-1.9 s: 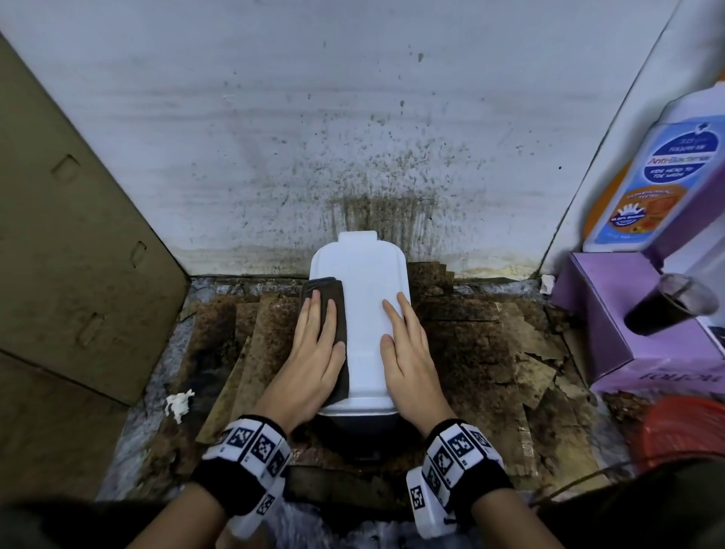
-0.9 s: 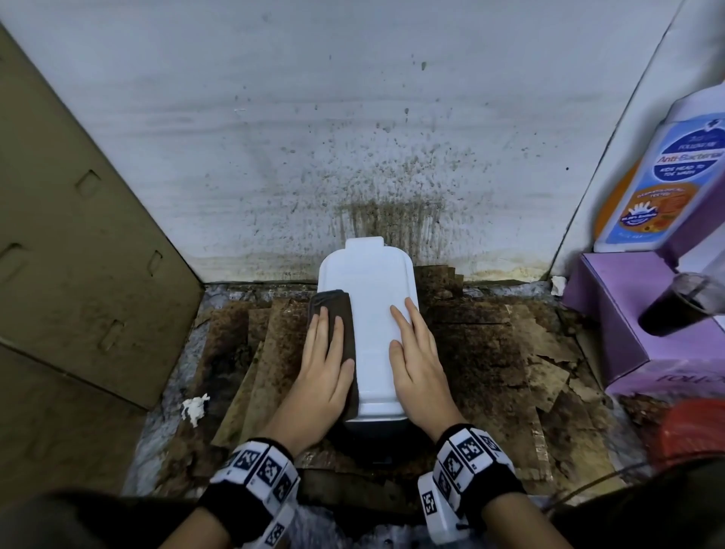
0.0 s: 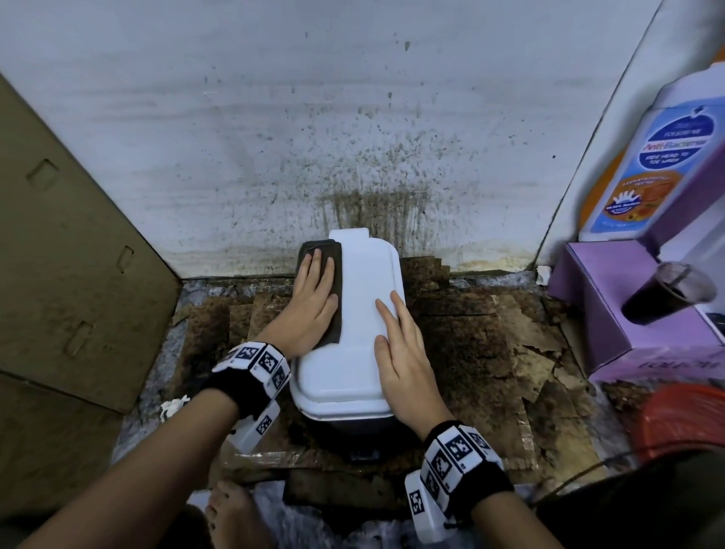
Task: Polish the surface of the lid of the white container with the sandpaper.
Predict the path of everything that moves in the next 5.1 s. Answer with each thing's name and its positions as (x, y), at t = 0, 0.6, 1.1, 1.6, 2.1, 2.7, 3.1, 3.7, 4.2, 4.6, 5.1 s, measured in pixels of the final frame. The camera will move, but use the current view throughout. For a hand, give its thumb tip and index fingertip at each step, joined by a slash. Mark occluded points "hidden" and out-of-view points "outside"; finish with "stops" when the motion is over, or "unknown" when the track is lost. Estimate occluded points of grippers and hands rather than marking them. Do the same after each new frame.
dark folded sandpaper: (321, 291) (316, 347) (319, 304) (318, 283) (319, 284) (314, 353) (319, 350) (334, 347) (357, 347) (356, 349) (347, 342)
left hand: (337, 294)/(329, 258) (331, 354)/(322, 310) (343, 309)/(328, 269) (337, 291)/(322, 272) (333, 285)/(316, 257) (327, 363)/(311, 317) (341, 359)/(328, 310) (367, 367)/(353, 322) (379, 360)/(373, 312) (365, 354)/(357, 306) (305, 332)/(300, 301)
right hand: (379, 335)/(375, 301) (380, 342)/(375, 306) (379, 336)/(375, 301) (379, 336)/(374, 302) (379, 337)/(374, 303) (379, 338)/(374, 305) (381, 335)/(393, 294) (390, 327)/(403, 295) (394, 323)/(401, 295) (381, 330)/(395, 295) (331, 347)/(351, 304)

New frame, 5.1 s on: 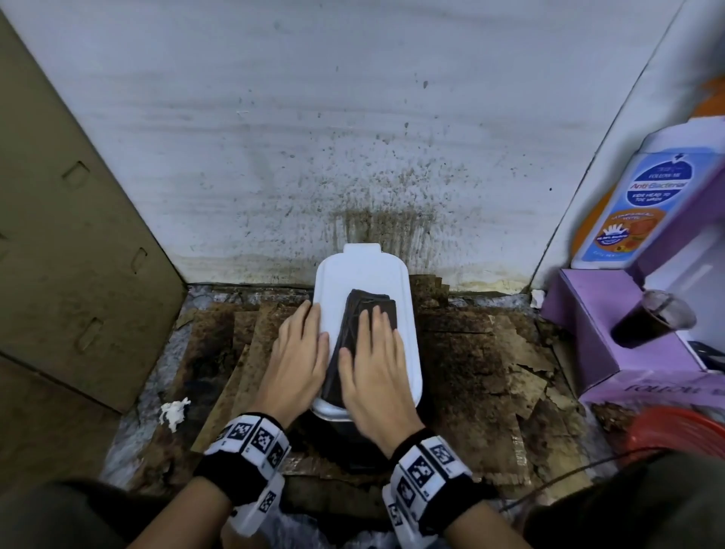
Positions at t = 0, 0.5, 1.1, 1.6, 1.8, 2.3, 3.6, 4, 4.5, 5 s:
dark folded sandpaper: (362, 345) (376, 322) (388, 338) (388, 359) (381, 357) (367, 357) (358, 341) (354, 336) (336, 310) (333, 289)
left hand: (323, 334)/(316, 307) (326, 336)/(318, 306) (327, 335)/(320, 306) (326, 335)/(320, 306) (326, 334)/(319, 306) (325, 335)/(321, 306) (340, 317)/(337, 295) (381, 341)/(369, 302) (363, 306)/(334, 271) (353, 281)/(327, 252)
right hand: (348, 349)/(367, 311) (355, 324)/(383, 289) (383, 345)/(400, 306) (374, 407)/(389, 335) (360, 403)/(372, 332) (348, 402)/(362, 339) (394, 313)/(402, 280) (393, 323)/(401, 293) stops

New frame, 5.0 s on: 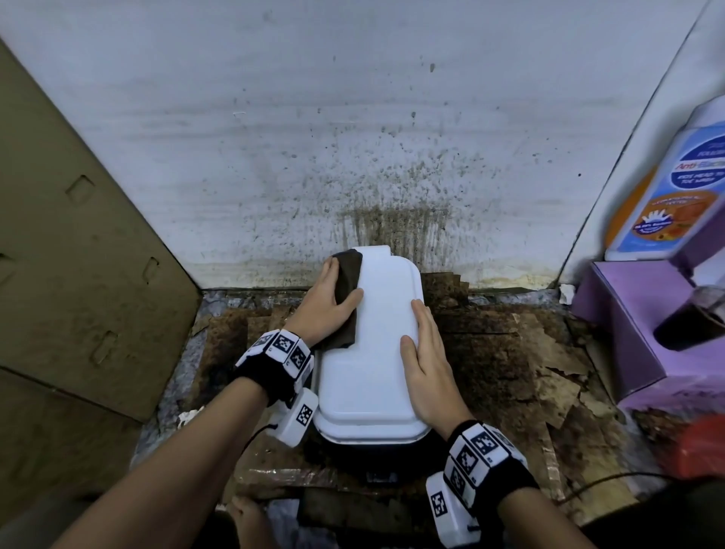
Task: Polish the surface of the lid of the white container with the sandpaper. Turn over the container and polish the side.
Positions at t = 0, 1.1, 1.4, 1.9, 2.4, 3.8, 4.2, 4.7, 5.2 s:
white lidded bin: (373, 358) (373, 358) (373, 358) (373, 358) (373, 358) (362, 354) (328, 349) stops
dark folded sandpaper: (341, 299) (345, 373) (353, 374) (383, 348) (378, 344) (407, 345) (365, 353) (342, 359) (380, 383)
left hand: (361, 290)/(333, 258) (369, 380)/(354, 331) (378, 386)/(364, 339) (409, 342)/(395, 304) (339, 344)/(341, 317) (358, 338)/(354, 311) (331, 334)/(321, 307) (317, 339)/(297, 310) (311, 342)/(293, 311)
right hand: (404, 335)/(412, 301) (411, 336)/(416, 302) (412, 335)/(416, 302) (422, 325)/(416, 300) (350, 347)/(379, 305) (404, 327)/(413, 305) (371, 339)/(367, 319) (344, 359)/(348, 332) (375, 383)/(385, 362)

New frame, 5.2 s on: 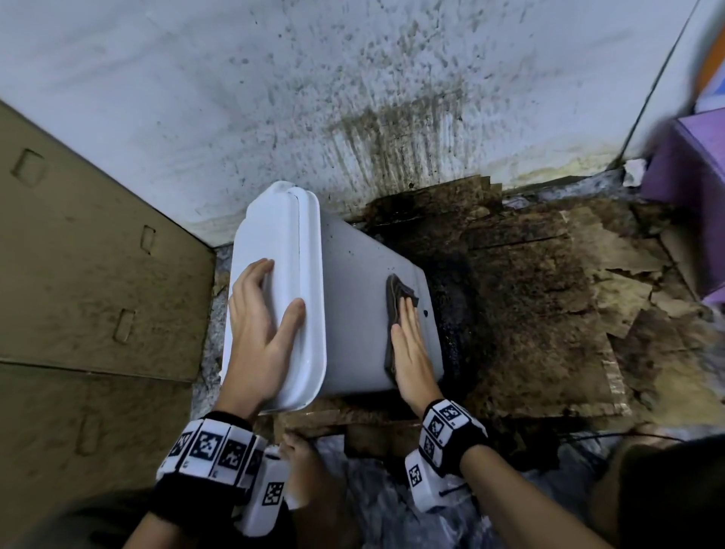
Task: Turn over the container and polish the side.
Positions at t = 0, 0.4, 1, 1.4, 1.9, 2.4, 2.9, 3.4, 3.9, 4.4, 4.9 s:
dark folded sandpaper: (400, 323) (347, 317) (417, 332) (384, 321) (360, 315) (412, 327) (352, 313) (420, 334) (346, 315) (414, 328) (353, 303)
right hand: (394, 324)/(403, 298) (341, 325)/(348, 286) (412, 335)/(419, 310) (379, 324)/(388, 294) (363, 325)/(366, 290) (403, 328)/(414, 304) (350, 328)/(351, 287) (415, 338)/(420, 311) (341, 329)/(344, 289) (410, 332)/(416, 307) (351, 314)/(349, 277)

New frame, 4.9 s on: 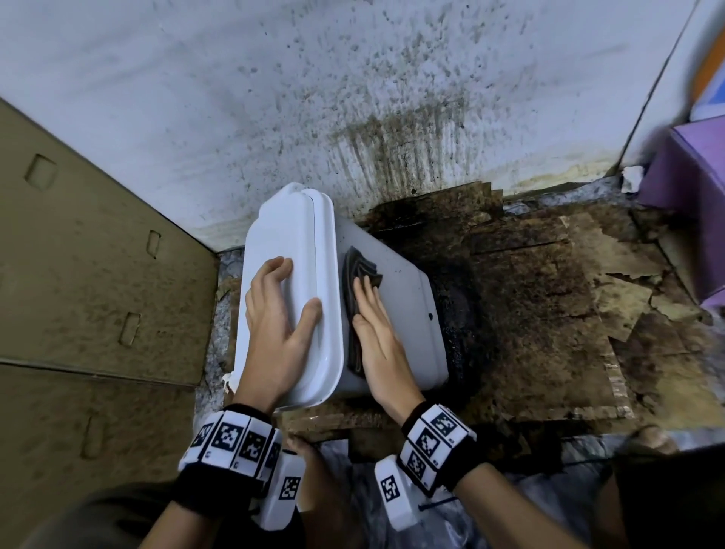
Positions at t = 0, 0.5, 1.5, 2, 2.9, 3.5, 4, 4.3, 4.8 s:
dark folded sandpaper: (360, 306) (342, 259) (410, 290) (346, 276) (387, 285) (382, 281) (403, 288) (351, 265) (420, 317)
left hand: (315, 299)/(293, 264) (307, 299)/(288, 264) (299, 304)/(281, 267) (299, 303)/(282, 267) (306, 303)/(287, 265) (302, 302)/(285, 266) (310, 301)/(292, 265) stops
right hand: (358, 316)/(357, 280) (337, 273)/(340, 236) (402, 290)/(410, 269) (340, 288)/(345, 252) (375, 293)/(385, 265) (377, 291)/(383, 261) (396, 292)/(403, 268) (343, 276)/(346, 241) (416, 323)/(419, 299)

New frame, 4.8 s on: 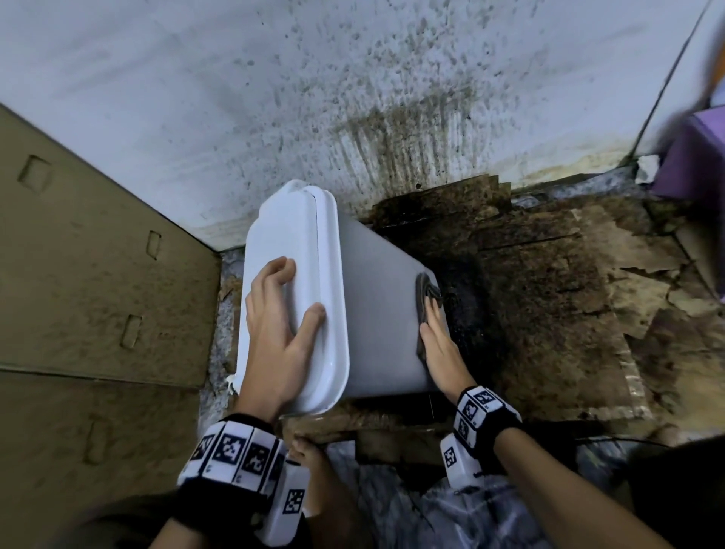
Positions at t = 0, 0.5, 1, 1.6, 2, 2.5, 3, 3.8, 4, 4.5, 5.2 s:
white lidded bin: (338, 304) (334, 305) (335, 305) (335, 306) (323, 308) (358, 312) (385, 309) (406, 309) (410, 307) (404, 304) (417, 305)
dark folded sandpaper: (427, 316) (365, 319) (428, 334) (421, 322) (398, 276) (416, 269) (447, 270) (476, 299) (476, 304) (490, 214) (533, 231)
left hand: (317, 303)/(297, 268) (315, 303)/(295, 267) (309, 304)/(290, 269) (319, 301)/(301, 264) (333, 303)/(311, 261) (375, 275)/(368, 240) (339, 274)/(319, 243) (368, 291)/(353, 285) (375, 286)/(364, 273) (340, 312)/(333, 345) (320, 289)/(333, 289)
right hand: (424, 322)/(426, 297) (364, 338)/(362, 299) (424, 341)/(428, 313) (426, 329)/(422, 308) (413, 259)/(405, 236) (420, 274)/(414, 246) (419, 274)/(448, 224) (433, 302)/(500, 247) (437, 307)/(501, 253) (462, 189)/(504, 160) (503, 219)/(555, 192)

